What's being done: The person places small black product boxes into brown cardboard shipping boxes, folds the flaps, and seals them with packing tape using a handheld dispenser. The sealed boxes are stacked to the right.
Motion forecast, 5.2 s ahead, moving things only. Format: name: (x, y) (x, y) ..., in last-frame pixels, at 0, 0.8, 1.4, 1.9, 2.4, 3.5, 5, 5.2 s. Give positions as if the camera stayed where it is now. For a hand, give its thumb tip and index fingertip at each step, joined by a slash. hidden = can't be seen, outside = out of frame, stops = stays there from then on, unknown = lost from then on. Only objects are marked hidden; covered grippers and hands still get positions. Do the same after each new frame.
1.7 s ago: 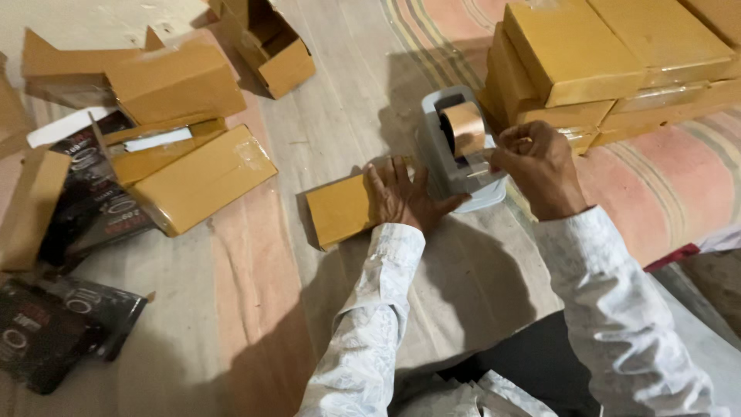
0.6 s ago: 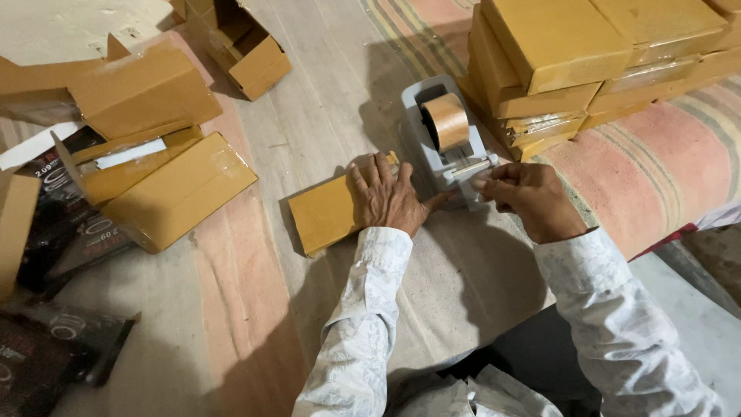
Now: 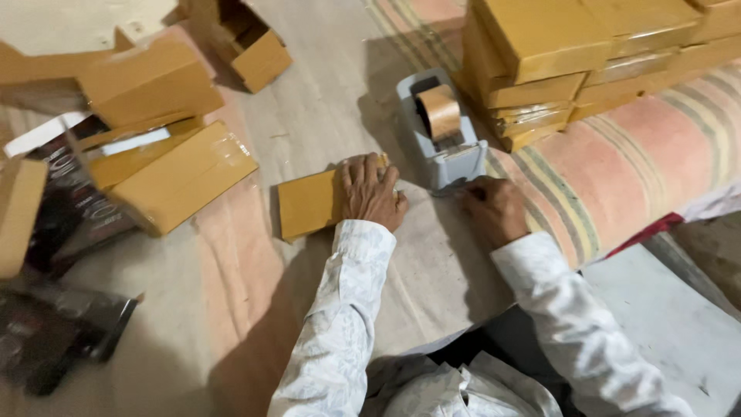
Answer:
small brown cardboard box: (331, 198) (301, 211) (302, 210) (318, 198) (311, 230) (301, 225) (312, 221) (339, 213)
strip of clear packing tape: (454, 191) (353, 207) (346, 205) (337, 162) (301, 189) (292, 224) hidden hidden
left hand: (400, 196)/(391, 175) (364, 232)/(316, 194) (337, 250)/(316, 177) (343, 213)/(287, 188) (308, 211)/(256, 186) (287, 241)/(268, 231) (254, 199)/(252, 198) (270, 205)/(277, 210)
right hand: (462, 194)/(467, 189) (365, 203)/(359, 162) (363, 191)/(394, 150) (340, 208)/(353, 182) (331, 211)/(328, 159) (306, 214)/(321, 201) (310, 197)/(328, 182) (281, 212)/(298, 194)

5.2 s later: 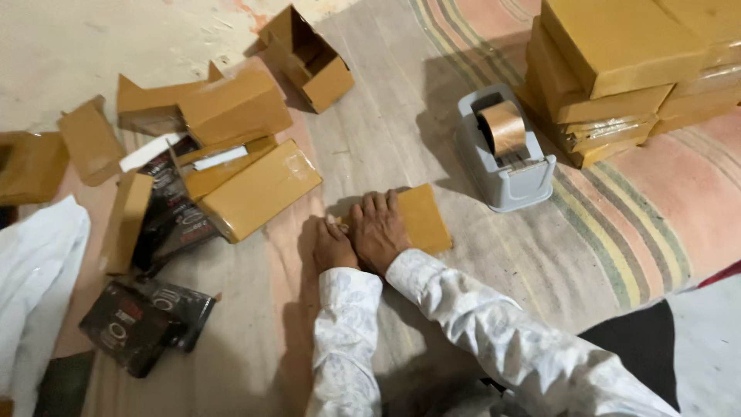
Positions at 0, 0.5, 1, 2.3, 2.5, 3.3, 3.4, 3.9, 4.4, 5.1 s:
small brown cardboard box: (396, 225) (389, 229) (389, 222) (394, 211) (385, 198) (383, 199) (378, 202) (389, 199) (385, 198) (383, 209)
left hand: (332, 216)/(337, 221) (373, 216)/(355, 208) (374, 210)/(366, 203) (379, 221)/(355, 197) (371, 187)/(345, 165) (343, 211)/(322, 200) (358, 201)/(325, 189) (364, 183)/(352, 188) (360, 185)/(347, 192) (378, 193)/(363, 194)
right hand: (343, 223)/(359, 206) (391, 214)/(405, 185) (384, 212)/(405, 193) (395, 205)/(418, 181) (384, 177)/(399, 156) (354, 205)/(354, 174) (377, 189)/(387, 156) (406, 180)/(412, 167) (395, 167)/(409, 161) (378, 189)/(390, 178)

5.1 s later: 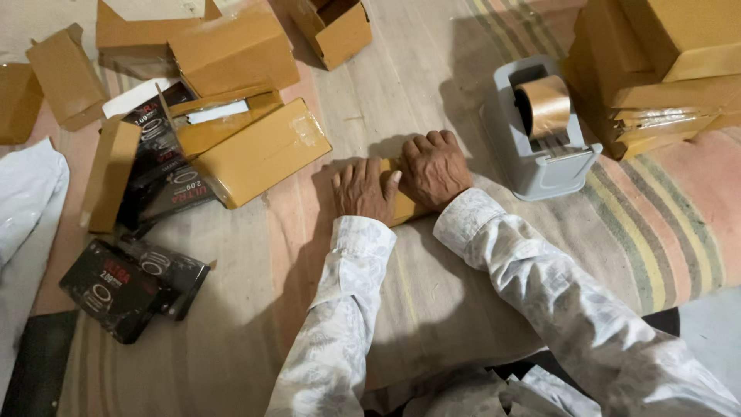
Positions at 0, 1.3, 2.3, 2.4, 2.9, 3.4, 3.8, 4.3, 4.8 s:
small brown cardboard box: (401, 189) (408, 181) (409, 166) (403, 167) stops
left hand: (396, 170)/(379, 169) (393, 165)/(368, 156) (401, 162)/(375, 144) (399, 157)/(374, 142) (397, 156)/(375, 156) (394, 152)/(374, 148) (393, 153)/(377, 144) (391, 147)/(377, 147) (392, 150)/(387, 144)
right hand: (398, 165)/(412, 154) (412, 160)/(442, 149) (407, 156)/(438, 122) (401, 162)/(429, 125) (406, 157)/(426, 132) (404, 154)/(421, 130) (403, 154)/(417, 132) (406, 144)/(418, 131) (399, 157)/(409, 133)

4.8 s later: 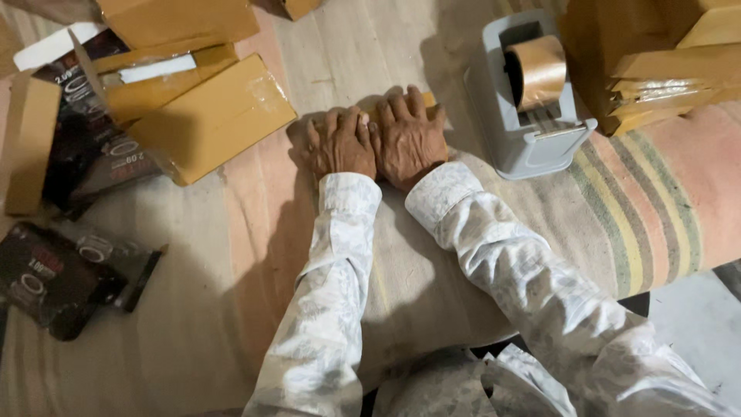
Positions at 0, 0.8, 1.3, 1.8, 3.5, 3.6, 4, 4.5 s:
small brown cardboard box: (377, 134) (375, 144) (384, 148) (381, 158) hidden hidden hidden hidden
flat brown cardboard box: (212, 118) (212, 118) (212, 118) (212, 118) (212, 118) (212, 118) (208, 127) (268, 136)
left hand: (365, 119)/(359, 111) (363, 123)/(355, 109) (362, 138)/(355, 113) (361, 153)/(346, 128) (357, 200)/(356, 192) (351, 201)/(351, 192) (266, 151)/(212, 77) (296, 171)/(219, 115)
right hand: (372, 128)/(384, 99) (375, 136)/(386, 112) (416, 188)/(379, 119) (419, 198)/(381, 120) unknown

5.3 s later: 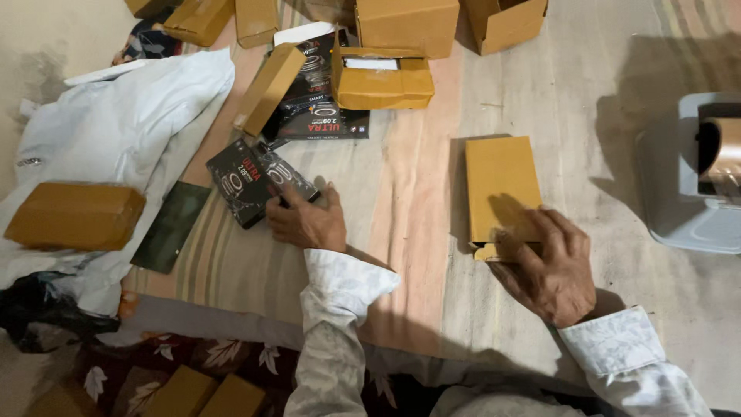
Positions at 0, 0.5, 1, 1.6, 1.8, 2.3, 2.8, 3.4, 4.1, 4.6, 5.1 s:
flat brown cardboard box: (504, 192) (512, 193) (563, 182) (547, 157) (532, 143) (484, 165) (512, 206) (526, 223) (513, 198) (501, 174) (435, 191)
black ULTRA product box: (245, 182) (243, 167) (516, 177) (738, 294) (656, 296) (596, 207) (638, 197) (638, 197) (638, 197) (548, 211) (680, 195)
left hand: (331, 188)/(286, 182) (276, 176)/(224, 185) (497, 253)/(464, 191) (545, 222)/(553, 208) (547, 196)/(537, 193) (510, 227)/(510, 230) (572, 240)/(575, 224) (590, 239)/(610, 196) (570, 175)/(565, 140) (515, 156)/(509, 121) (497, 159)/(489, 165)
right hand: (496, 267)/(506, 235) (505, 267)/(515, 239) (623, 219)/(618, 196) outside (692, 284)/(680, 276) (602, 227)/(594, 210) (596, 232)/(586, 225) (609, 221)/(611, 186) (571, 264)/(568, 243) (581, 203)/(608, 200) outside

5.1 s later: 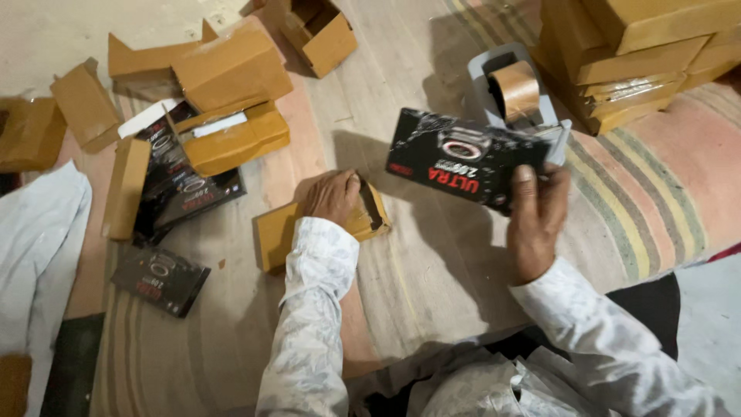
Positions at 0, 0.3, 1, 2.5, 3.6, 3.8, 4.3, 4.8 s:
flat brown cardboard box: (318, 225) (322, 227) (319, 229) (367, 202) (396, 156) (408, 143) (433, 163) (438, 169)
black ULTRA product box: (468, 160) (433, 179) (424, 200) (421, 182) (419, 120) (409, 106) (430, 126) (434, 143)
left hand: (355, 176)/(354, 183) (354, 170)/(358, 177) (363, 172)/(361, 171) (375, 235)/(329, 198) (440, 165)/(367, 102) (454, 147)/(351, 104) (423, 154)/(392, 132) (402, 136)/(404, 137)
right hand: (527, 168)/(531, 162) (479, 181)/(486, 181) (443, 196)/(470, 161) (459, 205)/(445, 161) (443, 168)/(466, 123) (456, 141)/(478, 80) (481, 126)/(471, 118) (478, 113)/(476, 118)

